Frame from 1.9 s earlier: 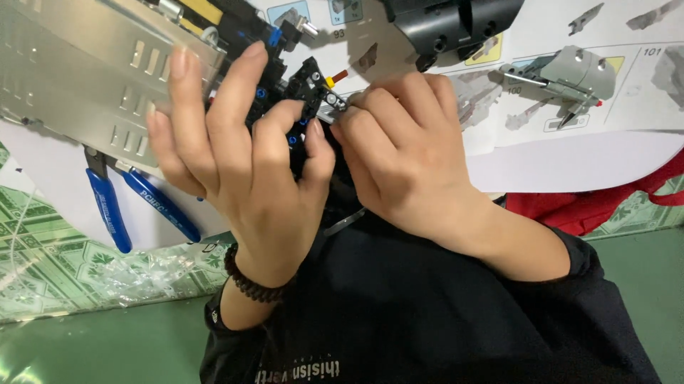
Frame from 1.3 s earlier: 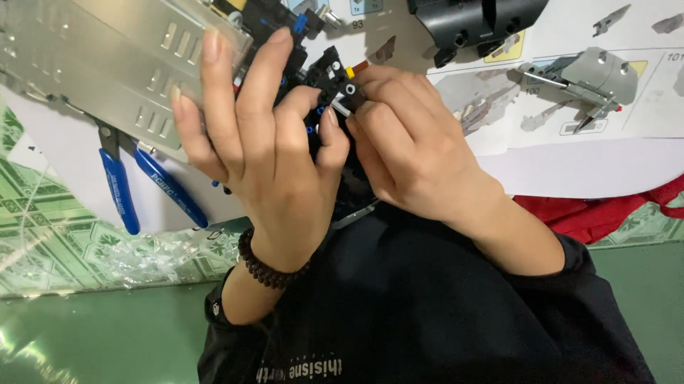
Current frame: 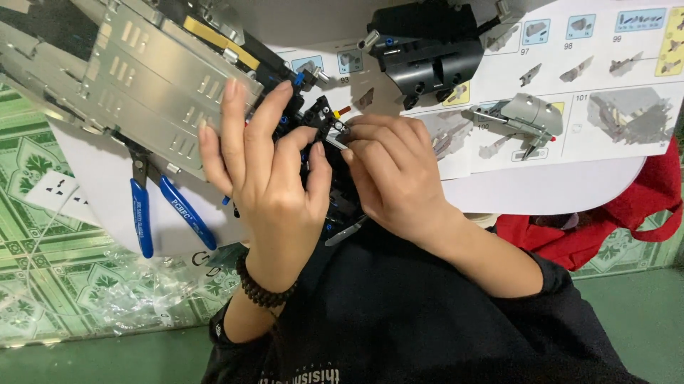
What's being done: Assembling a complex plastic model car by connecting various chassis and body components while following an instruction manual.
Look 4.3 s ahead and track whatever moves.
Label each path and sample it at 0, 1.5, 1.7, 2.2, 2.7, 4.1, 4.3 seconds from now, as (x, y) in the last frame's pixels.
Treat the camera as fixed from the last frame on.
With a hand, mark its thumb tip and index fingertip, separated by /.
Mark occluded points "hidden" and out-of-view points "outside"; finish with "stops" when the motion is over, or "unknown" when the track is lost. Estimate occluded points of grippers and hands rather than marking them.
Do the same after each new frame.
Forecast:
silver and black model car chassis: (182, 96) (178, 97) (184, 95) (187, 90) (187, 91) (179, 97) (163, 95)
left hand: (320, 139)/(319, 135) (328, 137)/(324, 139) (331, 137)/(329, 144) (327, 138)/(327, 141) (322, 126)/(334, 133) (313, 149)/(315, 129) (311, 140)/(310, 135)
right hand: (346, 152)/(348, 147) (350, 140)/(357, 138) (369, 133)/(351, 125) (369, 142)/(350, 125) (371, 139)/(360, 130) (373, 142)/(373, 134) (388, 147)/(369, 139)

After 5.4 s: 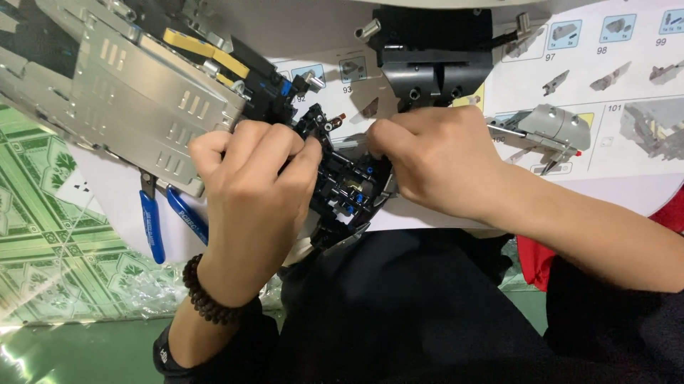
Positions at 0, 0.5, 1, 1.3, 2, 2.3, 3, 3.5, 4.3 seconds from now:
silver and black model car chassis: (166, 107) (169, 107) (170, 110) (169, 118) (179, 124) (182, 126) (160, 113) (169, 106) (180, 107)
left hand: (315, 150)/(317, 143) (319, 151)/(319, 152) (334, 160)/(319, 103) (329, 154)/(332, 122) (333, 151)/(336, 113) (339, 143)/(338, 111) (312, 167)/(352, 88) (327, 138)/(322, 103) (330, 134)/(328, 112)
right hand: (404, 145)/(391, 144) (396, 144)/(388, 144) (361, 153)/(359, 140) (370, 163)/(357, 154) (371, 161)/(366, 161) (368, 163)/(364, 162) (370, 176)/(354, 144) (340, 166)/(332, 159) (335, 169)/(333, 160)

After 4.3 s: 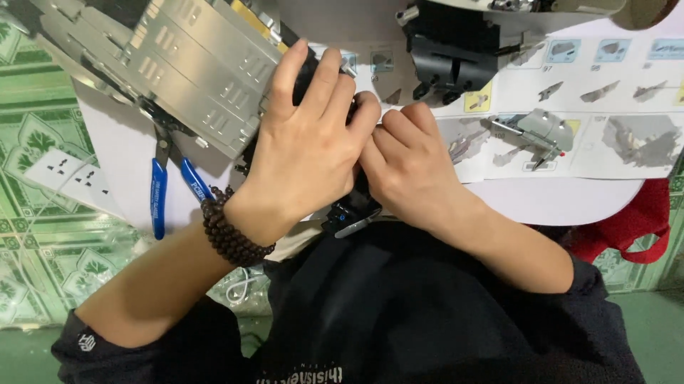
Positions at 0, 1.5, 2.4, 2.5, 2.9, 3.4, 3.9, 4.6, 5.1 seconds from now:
silver and black model car chassis: (219, 75) (220, 93) (217, 94) (216, 94) (217, 97) (218, 96) (219, 95) (199, 94) (207, 94)
blue-handled cutters: (172, 179) (172, 179) (172, 179) (172, 179) (172, 179) (172, 179) (183, 305) (314, 192) (290, 191)
left hand: (355, 118)/(358, 96) (354, 110)/(360, 81) (355, 116)/(358, 100) (354, 113)/(354, 105) (356, 107)/(349, 101) (235, 197)/(128, 160) (168, 343)/(213, 261) (311, 226)/(315, 212) (319, 208)/(301, 194)
right hand: (357, 150)/(358, 140) (365, 137)/(365, 143) (364, 142)/(361, 130) (365, 144)/(361, 134) (368, 138)/(363, 141) (377, 159)/(373, 138) (377, 125)/(350, 110) (372, 128)/(333, 112) (345, 119)/(333, 107)

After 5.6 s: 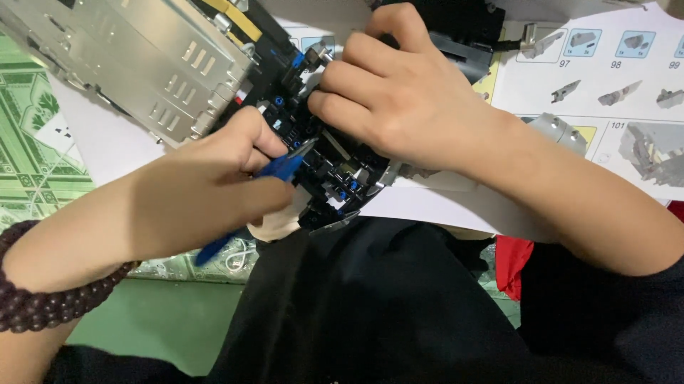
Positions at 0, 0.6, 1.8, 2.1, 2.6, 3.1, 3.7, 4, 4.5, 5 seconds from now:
silver and black model car chassis: (176, 75) (187, 78) (178, 56) (178, 56) (178, 56) (178, 56) (178, 56) (178, 56) (188, 40) (182, 43)
blue-handled cutters: (276, 173) (248, 144) (160, 183) (141, 192) (167, 155) (160, 157) stops
thin light gray axle rod: hidden hidden hidden hidden hidden (371, 236) (386, 226) (394, 177) (411, 130) (393, 115)
left hand: (287, 197)/(285, 177) (275, 199)/(277, 167) (271, 240)/(275, 208) (149, 229)/(122, 208) (189, 152)/(129, 126) (335, 247)/(353, 233) (375, 243)/(382, 224) (298, 156)/(302, 128) (349, 124)/(347, 92) (346, 101)/(364, 66)
right hand: (331, 102)/(319, 87) (329, 102)/(317, 90) (391, 169)/(365, 140) (394, 186)/(389, 171) (355, 194)/(340, 180) (416, 229)/(425, 225) (407, 229)/(401, 208) (410, 208)/(401, 183) (438, 147)/(425, 113) (434, 123)/(414, 104)

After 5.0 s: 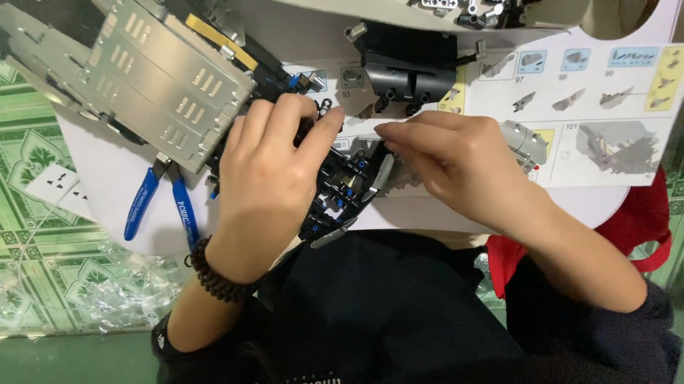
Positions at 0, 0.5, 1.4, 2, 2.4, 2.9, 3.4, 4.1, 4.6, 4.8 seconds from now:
silver and black model car chassis: (187, 101) (202, 89) (204, 87) (200, 84) (198, 86) (215, 84) (212, 88) (200, 92) (204, 92) (207, 91)
thin light gray axle rod: (365, 142) (347, 131) (341, 136) (337, 137) (345, 136) (344, 134) (342, 139) (339, 146) (333, 145) (332, 145)
left hand: (324, 135)/(335, 107) (324, 144)/(335, 126) (323, 147)/(332, 111) (314, 154)/(310, 130) (328, 140)/(314, 146) (327, 140)/(323, 142) (327, 141)/(323, 141) (312, 154)/(314, 144) (311, 151)/(319, 153) (310, 152)/(317, 153)
right hand: (399, 146)/(380, 132) (373, 139)/(361, 126) (374, 144)/(356, 125) (373, 143)/(355, 127) (384, 146)/(360, 125) (373, 145)/(359, 126) (357, 140)/(362, 140) (386, 156)/(365, 138) (389, 155)/(356, 139) (379, 147)/(356, 136)

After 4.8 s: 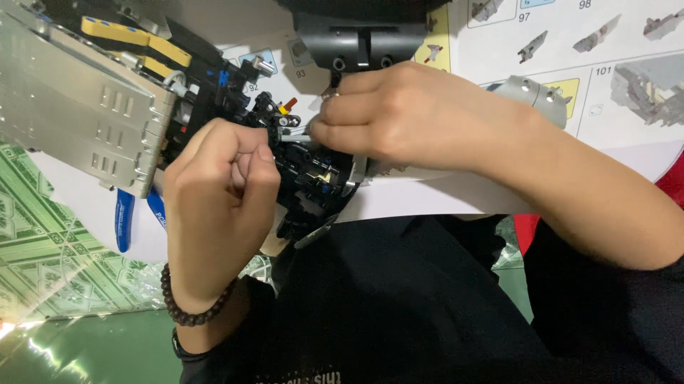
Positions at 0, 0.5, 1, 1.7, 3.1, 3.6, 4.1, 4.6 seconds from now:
silver and black model car chassis: (112, 107) (130, 122) (116, 141) (131, 143) (150, 129) (147, 134) (110, 140) (113, 123)
thin light gray axle rod: (296, 138) hidden hidden (313, 102) (324, 121) (328, 132) hidden hidden
left hand: (263, 154)/(273, 154) (305, 178)/(306, 190) (280, 143)/(286, 117) (285, 129)/(300, 117) (294, 131)/(312, 122) (305, 136)/(309, 126) (302, 167)/(320, 129) (247, 163)/(222, 131)
right hand: (355, 130)/(323, 122) (317, 131)/(308, 123) (345, 117)/(318, 105) (356, 114)/(318, 76) (324, 96)/(334, 96) (330, 99)/(360, 125) (341, 141)/(338, 140) (357, 123)/(325, 122)

